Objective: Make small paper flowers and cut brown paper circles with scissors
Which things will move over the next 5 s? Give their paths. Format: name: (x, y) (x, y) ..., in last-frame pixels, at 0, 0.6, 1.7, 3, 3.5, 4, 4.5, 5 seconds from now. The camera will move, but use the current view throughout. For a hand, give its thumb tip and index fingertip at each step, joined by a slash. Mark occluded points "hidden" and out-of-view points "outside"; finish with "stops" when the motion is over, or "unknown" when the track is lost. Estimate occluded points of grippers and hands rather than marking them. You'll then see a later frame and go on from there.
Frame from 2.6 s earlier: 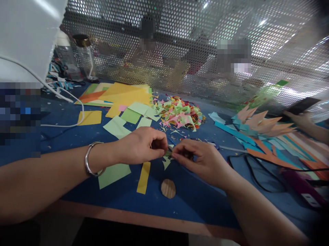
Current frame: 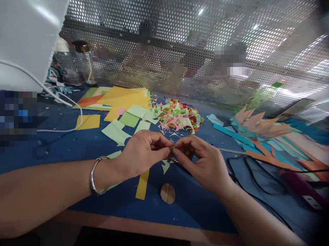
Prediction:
left hand: (176, 152)/(173, 149) (180, 158)/(174, 152) (157, 150)/(160, 150) (170, 149)/(169, 150) (173, 149)/(166, 142) (171, 150)/(165, 142) (169, 151)/(163, 144) (169, 150)/(162, 144)

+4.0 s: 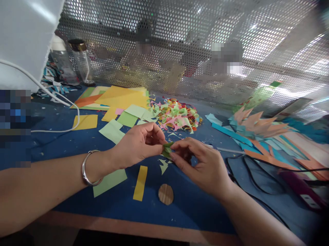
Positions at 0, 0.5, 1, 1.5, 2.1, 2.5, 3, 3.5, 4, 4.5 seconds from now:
small green paper flower cutout: (167, 149) (166, 152) (167, 151) (171, 152) (170, 150) (168, 150) (169, 149) (171, 149) (169, 142) (162, 135)
left hand: (168, 150)/(163, 142) (166, 152)/(160, 144) (167, 150)/(159, 144) (171, 149)/(162, 144) (176, 160)/(166, 141) (172, 151)/(162, 141) (174, 152)/(161, 142) (175, 158)/(168, 146) (168, 146)/(165, 143) (163, 139)/(159, 136)
right hand: (172, 153)/(171, 152) (172, 152)/(171, 152) (173, 148)/(173, 151) (176, 147)/(175, 152) (176, 148)/(175, 152) (174, 149)/(173, 152) (175, 149)/(175, 154) (178, 146)/(177, 153) (173, 148)/(174, 143) (211, 159)/(216, 155)

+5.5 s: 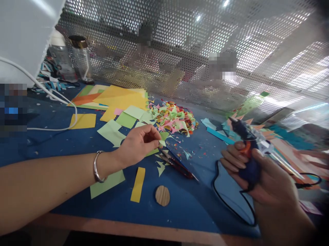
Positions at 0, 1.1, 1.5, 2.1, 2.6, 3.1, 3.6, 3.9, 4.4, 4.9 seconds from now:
small green paper flower cutout: (163, 139) (167, 146) (167, 145) (167, 145) (167, 144) (166, 142) (164, 143) (165, 147) (164, 149) (168, 151)
dark blue hot glue gun: (248, 145) (207, 160) (207, 160) (207, 161) (208, 160) (204, 153) (203, 153) (211, 171) stops
left hand: (161, 145)/(159, 141) (161, 151)/(161, 150) (162, 151)/(161, 149) (162, 151)/(162, 149) (162, 152)/(161, 150) (166, 148)/(161, 138) (165, 149)/(161, 143) (166, 152)/(162, 147) (164, 153)/(164, 147) (168, 152)/(164, 151)
right hand: (248, 148)/(241, 151) (191, 166)/(192, 169) (192, 166)/(190, 164) (193, 166)/(191, 165) (193, 166)/(193, 168) (193, 161)/(204, 175) (204, 160)/(213, 172) (190, 158)/(193, 155) (167, 149)/(167, 154) (171, 151)/(167, 155)

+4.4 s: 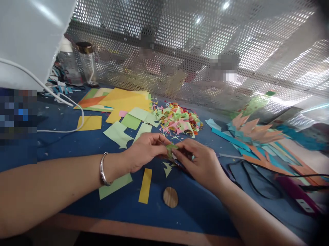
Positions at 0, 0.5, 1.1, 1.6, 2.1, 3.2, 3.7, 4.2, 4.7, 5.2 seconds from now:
small green paper flower cutout: (171, 149) (175, 151) (174, 150) (175, 149) (174, 149) (166, 150) (165, 153) (166, 156) (169, 156) (169, 157)
left hand: (171, 153)/(171, 147) (175, 152)/(170, 151) (175, 148)/(172, 151) (180, 154)/(173, 152) (179, 153)/(174, 149) (165, 149)/(167, 149) (168, 146)/(168, 151) (171, 150)/(171, 154) (173, 153)/(177, 152) (173, 154)/(179, 152)
right hand: (174, 150)/(174, 154) (177, 151)/(174, 156) (178, 150)/(177, 157) (180, 149)/(180, 157) (178, 150)/(179, 159) (173, 153)/(173, 157) (170, 157)/(169, 160) (171, 158)/(171, 161) (175, 158)/(175, 163) (176, 158)/(176, 164)

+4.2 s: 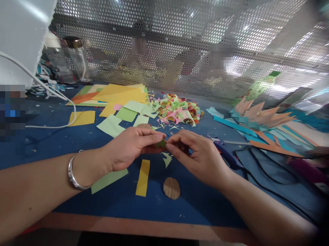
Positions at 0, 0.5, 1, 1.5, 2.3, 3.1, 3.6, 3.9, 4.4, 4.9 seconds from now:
small green paper flower cutout: (162, 143) (165, 143) (166, 144) (166, 146) (169, 148) (169, 147) (166, 145) (166, 145) (166, 146) (165, 152)
left hand: (168, 136)/(168, 140) (169, 139)/(174, 138) (169, 140)/(177, 137) (171, 142)/(178, 138) (173, 146)/(181, 141) (168, 150)/(172, 137) (164, 147)/(166, 142) (164, 147)/(165, 139) (158, 149)/(162, 135) (158, 150)/(163, 151)
right hand: (169, 146)/(168, 149) (173, 145)/(173, 151) (174, 144)/(174, 151) (174, 144)/(174, 151) (176, 146)/(175, 151) (178, 147)/(177, 152) (176, 147)/(175, 152) (176, 146)/(175, 151) (175, 147)/(175, 152) (176, 146)/(176, 149)

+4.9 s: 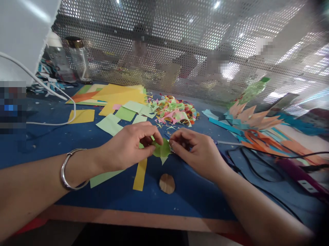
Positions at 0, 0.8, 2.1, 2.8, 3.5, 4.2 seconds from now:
small green paper flower cutout: (162, 149) (156, 136) (155, 132) (155, 139) (156, 141) (156, 142)
dark blue hot glue gun: (222, 152) (208, 145) (209, 127) (198, 142) (196, 144) (196, 144)
left hand: (155, 147)/(160, 148) (155, 136)/(154, 132) (154, 133)/(151, 133) (154, 139)/(151, 138) (155, 140)/(152, 141) (154, 141)/(152, 142)
right hand: (172, 144)/(172, 147) (213, 154)/(217, 151) (199, 131)/(200, 137) (186, 150)/(186, 158) (186, 152)/(195, 167) (187, 152)/(191, 160)

